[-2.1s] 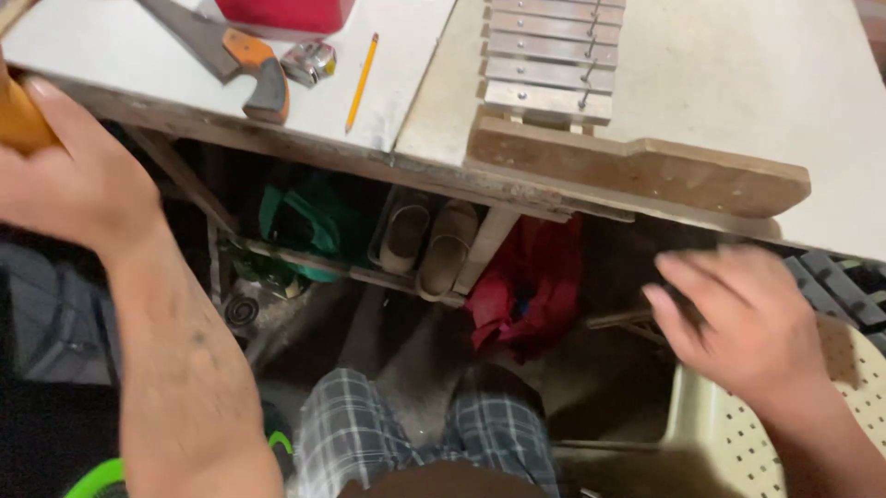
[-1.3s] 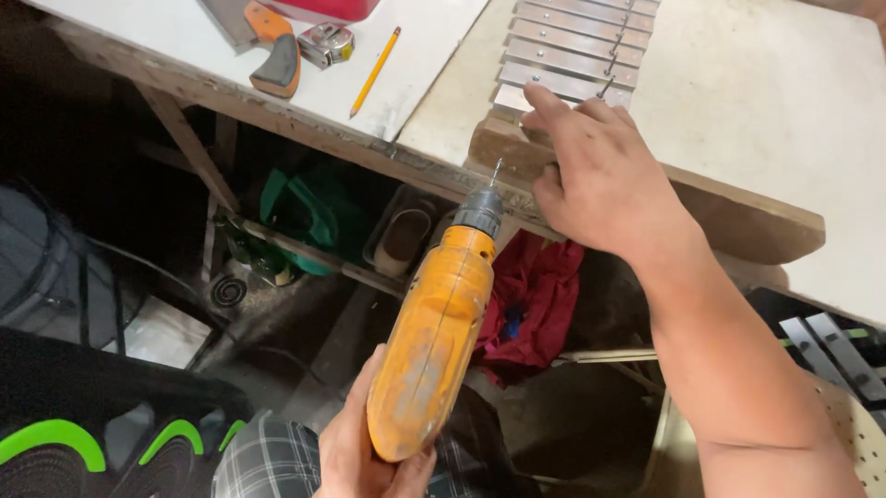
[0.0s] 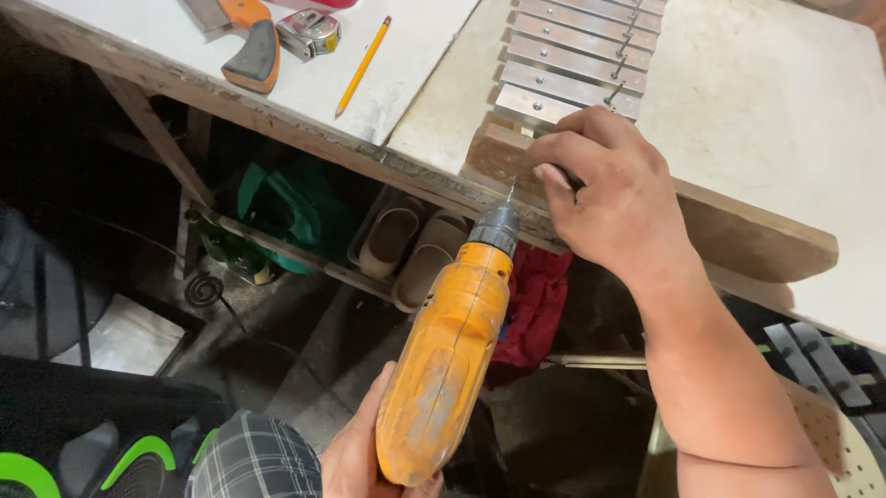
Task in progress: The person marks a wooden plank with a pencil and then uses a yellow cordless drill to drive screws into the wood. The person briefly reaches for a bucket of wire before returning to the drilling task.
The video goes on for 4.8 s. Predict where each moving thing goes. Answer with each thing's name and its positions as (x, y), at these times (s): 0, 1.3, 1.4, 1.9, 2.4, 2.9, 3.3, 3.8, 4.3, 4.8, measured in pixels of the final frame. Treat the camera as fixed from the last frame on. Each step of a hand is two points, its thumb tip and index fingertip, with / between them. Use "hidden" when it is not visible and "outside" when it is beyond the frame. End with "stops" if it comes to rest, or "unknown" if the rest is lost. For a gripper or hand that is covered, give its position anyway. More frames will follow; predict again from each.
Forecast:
yellow power drill: (446, 349) (455, 336) (455, 335) (454, 335) (462, 339) (452, 333) (459, 348) (455, 340) stops
left hand: (434, 451)/(383, 370) (450, 450)/(392, 358) (450, 447)/(391, 357) (450, 446)/(394, 352) (463, 440)/(401, 354) (448, 444)/(395, 350) (449, 458)/(392, 367) (452, 445)/(396, 358) stops

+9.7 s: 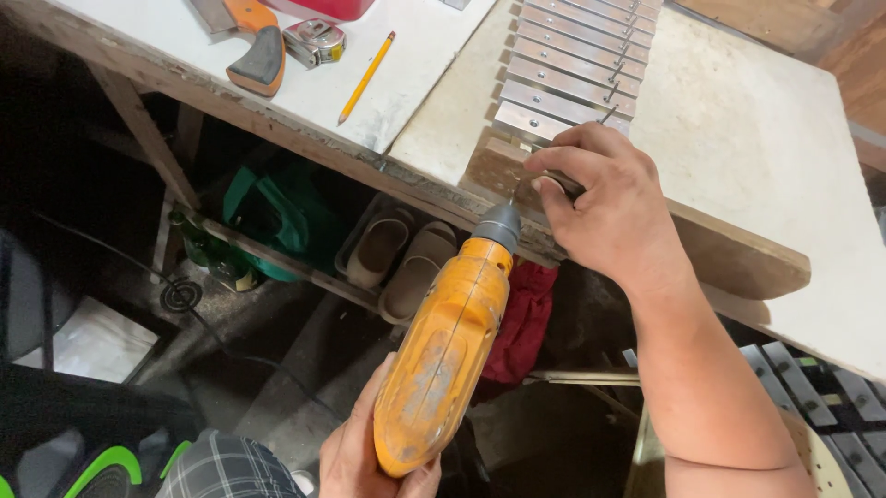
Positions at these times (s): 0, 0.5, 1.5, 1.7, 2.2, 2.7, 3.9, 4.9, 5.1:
yellow power drill: (446, 344) (448, 346) (443, 347) (445, 346) (443, 345) (442, 343) (442, 342) (424, 367) (428, 367)
left hand: (440, 446)/(387, 355) (438, 451)/(387, 358) (432, 449)/(382, 363) (438, 448)/(384, 362) (437, 446)/(384, 358) (440, 442)/(384, 356) (437, 441)/(384, 355) (406, 447)/(356, 379) (425, 444)/(363, 369)

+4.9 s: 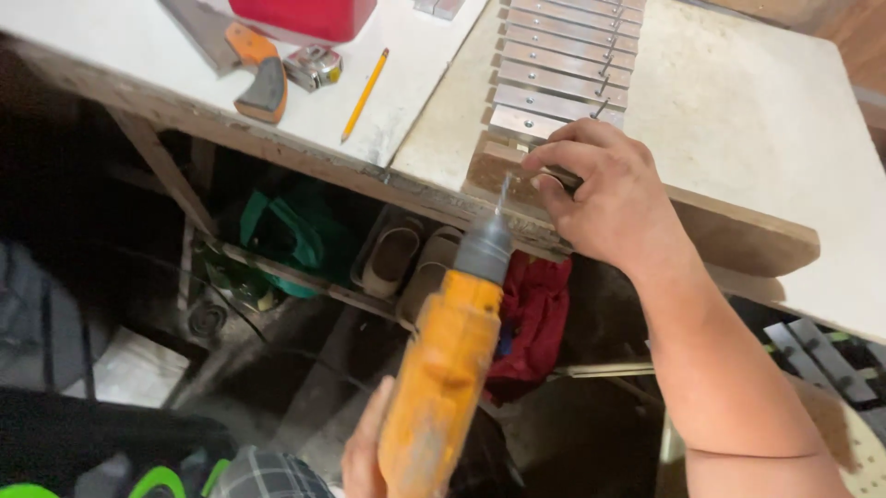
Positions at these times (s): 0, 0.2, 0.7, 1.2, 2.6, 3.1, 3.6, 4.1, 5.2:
yellow power drill: (446, 371) (450, 371) (455, 349) (449, 340) (450, 340) (451, 343) (451, 344) (455, 346) (449, 342)
left hand: (435, 449)/(381, 387) (453, 446)/(387, 377) (452, 446)/(390, 359) (445, 449)/(383, 356) (451, 442)/(387, 350) (447, 443)/(392, 346) (452, 452)/(383, 355) (453, 454)/(387, 356) (438, 454)/(386, 351)

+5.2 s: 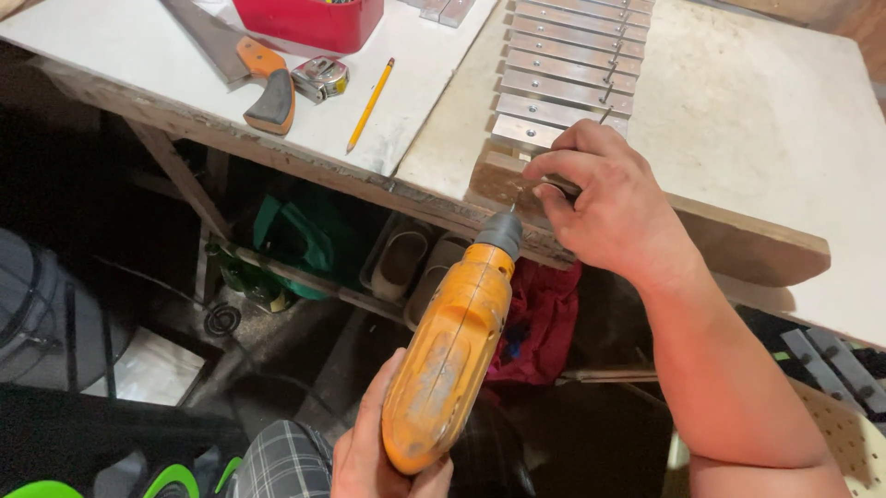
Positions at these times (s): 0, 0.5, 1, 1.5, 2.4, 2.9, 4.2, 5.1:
yellow power drill: (451, 346) (453, 349) (454, 346) (456, 344) (458, 345) (459, 338) (386, 336) (366, 320)
left hand: (439, 455)/(390, 354) (443, 454)/(396, 354) (446, 458)/(394, 354) (447, 448)/(404, 349) (451, 447)/(402, 352) (456, 436)/(413, 341) (398, 435)/(334, 356) (372, 427)/(297, 346)
right hand: (543, 188)/(526, 175) (539, 189)/(526, 178) (542, 188)/(527, 176) (542, 190)/(525, 179) (544, 189)/(539, 186) (542, 188)/(537, 183) (539, 184)/(533, 178) (554, 213)/(546, 196)

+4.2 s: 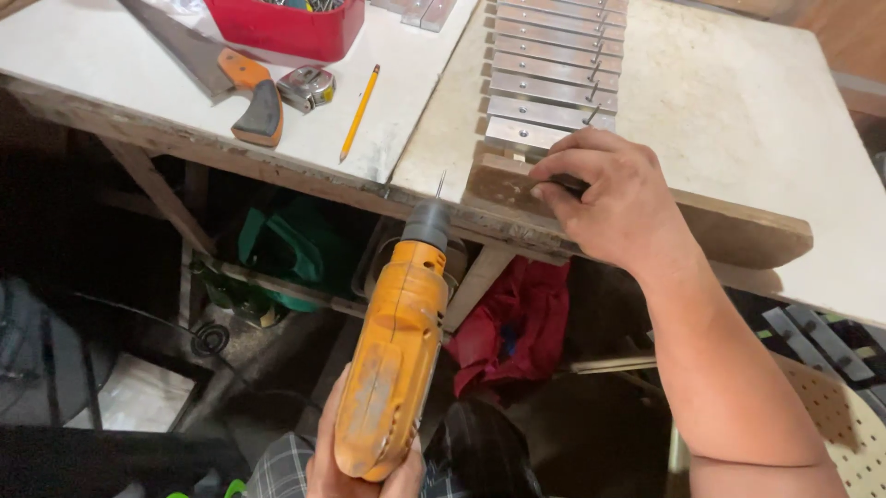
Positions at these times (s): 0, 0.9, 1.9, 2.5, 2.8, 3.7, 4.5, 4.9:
yellow power drill: (395, 346) (377, 332) (534, 408) (535, 403) stops
left hand: (415, 444)/(344, 370) (392, 440)/(311, 365) outside/(483, 431) outside/(489, 420) outside/(490, 420) outside/(498, 439) outside/(498, 438) (581, 495)/(502, 433)
right hand: (538, 185)/(532, 180) (555, 213)/(547, 197) (498, 289)/(513, 296) (497, 291)/(501, 287) (498, 287)/(504, 282) (563, 197)/(532, 252) stops

